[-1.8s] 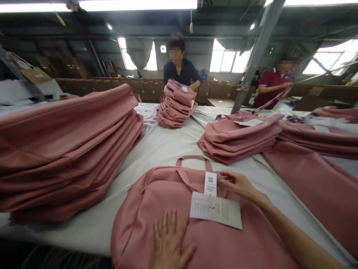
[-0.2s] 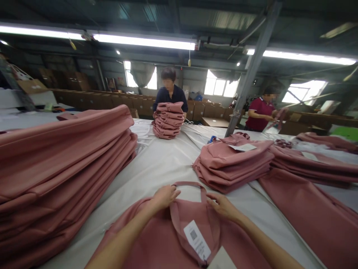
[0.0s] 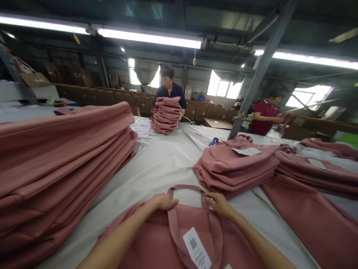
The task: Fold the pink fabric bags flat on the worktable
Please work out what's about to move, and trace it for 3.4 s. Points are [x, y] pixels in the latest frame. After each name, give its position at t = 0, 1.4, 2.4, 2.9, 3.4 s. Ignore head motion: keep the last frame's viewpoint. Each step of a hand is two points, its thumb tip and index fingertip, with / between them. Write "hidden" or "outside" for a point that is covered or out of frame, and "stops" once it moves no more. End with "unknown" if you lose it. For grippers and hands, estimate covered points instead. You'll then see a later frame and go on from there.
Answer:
pink fabric bag with handles and tags: [179, 241] [183, 259] [179, 262] [194, 254] [197, 218]
left hand: [180, 200]/[170, 206] [185, 233]/[186, 231] [167, 196]/[161, 205] [158, 195]/[157, 192] [195, 191]/[191, 184]
right hand: [206, 198]/[203, 197] [207, 229]/[226, 238] [203, 204]/[206, 209] [226, 202]/[226, 198] unknown

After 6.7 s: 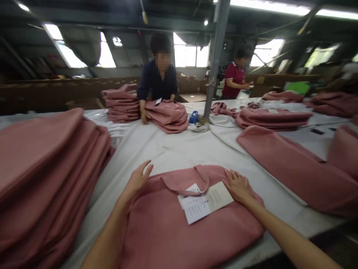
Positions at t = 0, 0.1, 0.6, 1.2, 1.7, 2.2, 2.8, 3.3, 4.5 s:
pink fabric bag with handles and tags: [190, 217] [193, 222] [197, 215] [166, 195] [157, 190] [157, 195] [156, 199] [159, 196] [180, 211]
left hand: [153, 167]/[152, 163] [122, 184]/[125, 182] [147, 192]/[141, 178] [143, 206]/[133, 181] [136, 200]/[128, 204] [149, 197]/[140, 186] [142, 181]/[135, 193] [145, 181]/[143, 175] [156, 193]/[148, 179]
right hand: [226, 182]/[228, 172] [226, 180]/[228, 171] [226, 177]/[227, 168] [146, 190]/[144, 181] [148, 188]/[150, 186] [148, 179]/[154, 181] [150, 177]/[157, 180] [153, 172]/[153, 171] [226, 177]/[227, 168]

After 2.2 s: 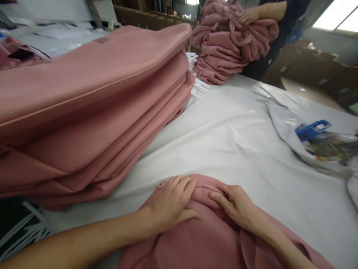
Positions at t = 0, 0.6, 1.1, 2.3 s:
pink fabric bag with handles and tags: [215, 235] [206, 227] [212, 228] outside
left hand: [200, 218]/[195, 186] [201, 183]/[184, 187] [206, 188]/[204, 172] [204, 206]/[203, 176]
right hand: [212, 192]/[216, 200] [208, 179]/[212, 187] [214, 174]/[214, 171] outside

